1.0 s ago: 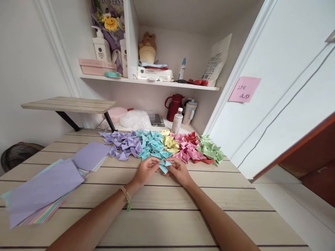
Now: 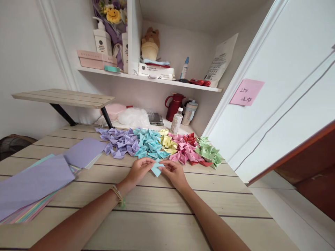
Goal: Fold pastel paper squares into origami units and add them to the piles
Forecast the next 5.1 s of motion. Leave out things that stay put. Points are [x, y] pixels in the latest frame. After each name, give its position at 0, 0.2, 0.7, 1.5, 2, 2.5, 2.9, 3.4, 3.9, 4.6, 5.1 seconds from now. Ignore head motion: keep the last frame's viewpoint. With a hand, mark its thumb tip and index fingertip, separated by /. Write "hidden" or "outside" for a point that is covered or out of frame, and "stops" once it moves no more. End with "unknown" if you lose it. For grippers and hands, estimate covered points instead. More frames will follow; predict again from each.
left hand: [155, 164]/[155, 164] [157, 169]/[155, 163] [156, 168]/[154, 161] [157, 167]/[153, 159] [157, 166]/[156, 160] [158, 168]/[157, 162] [157, 166]/[157, 164] [157, 169]/[155, 169] [155, 163]/[155, 162] [158, 169]/[157, 162] [160, 171]/[156, 165]

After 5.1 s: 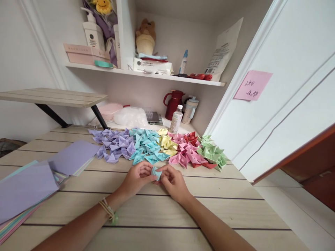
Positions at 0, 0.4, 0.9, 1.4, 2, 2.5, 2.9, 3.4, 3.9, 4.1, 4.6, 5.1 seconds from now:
light blue origami paper: [157, 174] [155, 173] [152, 177] [157, 172] [157, 170] [150, 160] hidden hidden hidden hidden hidden hidden
lavender paper square: [24, 190] [24, 190] [24, 190] [24, 190] [24, 190] [24, 190] [24, 190] [10, 215] [159, 170] [164, 174] [155, 169] [153, 158]
left hand: [158, 178]/[153, 170] [156, 175]/[155, 174] [152, 169]/[151, 171] [152, 168]/[149, 169] [153, 168]/[148, 169] [152, 168]/[149, 169] [159, 183]/[154, 181] [158, 183]/[154, 181] [157, 172]/[158, 163] [155, 176]/[156, 168] [152, 172]/[151, 171] [143, 160]/[132, 159]
right hand: [160, 175]/[157, 174] [158, 174]/[156, 173] [157, 179]/[155, 179] [154, 177]/[157, 166] [158, 176]/[159, 171] [162, 168]/[162, 154] [58, 192]/[50, 173] [45, 203]/[49, 208] [167, 166]/[164, 165] [168, 170]/[167, 166] [165, 168]/[166, 167] [169, 162]/[167, 169]

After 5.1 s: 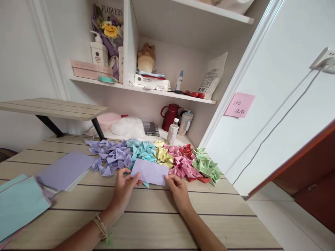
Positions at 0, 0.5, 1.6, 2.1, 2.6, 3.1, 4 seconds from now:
lavender paper square: [150, 172] [152, 173] [148, 179] [148, 176] [159, 194] [149, 188] [153, 182]
left hand: [141, 174]/[129, 173] [144, 178]/[142, 177] [153, 192]/[150, 183] [147, 181]/[137, 169] [151, 187]/[154, 191] [148, 182]/[148, 175] [149, 183]/[146, 179]
right hand: [166, 177]/[163, 183] [163, 180]/[162, 184] [157, 192]/[157, 184] [158, 187]/[158, 181] [157, 191]/[158, 188] [154, 201]/[153, 174] [159, 189]/[158, 178]

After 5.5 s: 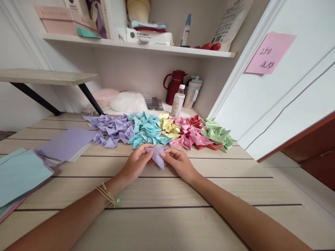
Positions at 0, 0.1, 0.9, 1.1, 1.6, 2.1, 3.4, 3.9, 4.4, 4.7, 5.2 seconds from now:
left hand: [155, 151]/[155, 148] [155, 151]/[155, 148] [158, 156]/[156, 149] [158, 157]/[156, 150] [158, 158]/[156, 149] [159, 159]/[157, 150] stops
right hand: [162, 155]/[162, 158] [161, 156]/[161, 159] [156, 164]/[163, 169] [157, 164]/[164, 170] [157, 163]/[163, 170] [158, 165]/[164, 171] stops

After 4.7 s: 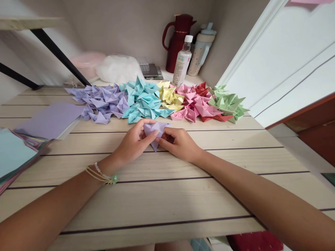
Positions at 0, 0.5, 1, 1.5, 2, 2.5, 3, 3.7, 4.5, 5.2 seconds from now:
lavender paper square: [155, 133] [156, 133] [156, 133] [157, 131] [156, 133] [156, 131] [156, 135] [155, 143] stops
left hand: [158, 133]/[157, 124] [159, 134]/[157, 124] [158, 133]/[157, 124] [157, 128]/[155, 124] [157, 131]/[156, 128] [155, 130]/[155, 126] [157, 132]/[157, 128] [159, 135]/[160, 132] stops
right hand: [158, 141]/[163, 145] [157, 141]/[163, 145] [157, 141]/[164, 145] [159, 133]/[162, 135] [160, 131]/[156, 125] [163, 129]/[160, 126] [162, 131]/[158, 129] [161, 138]/[157, 136] stops

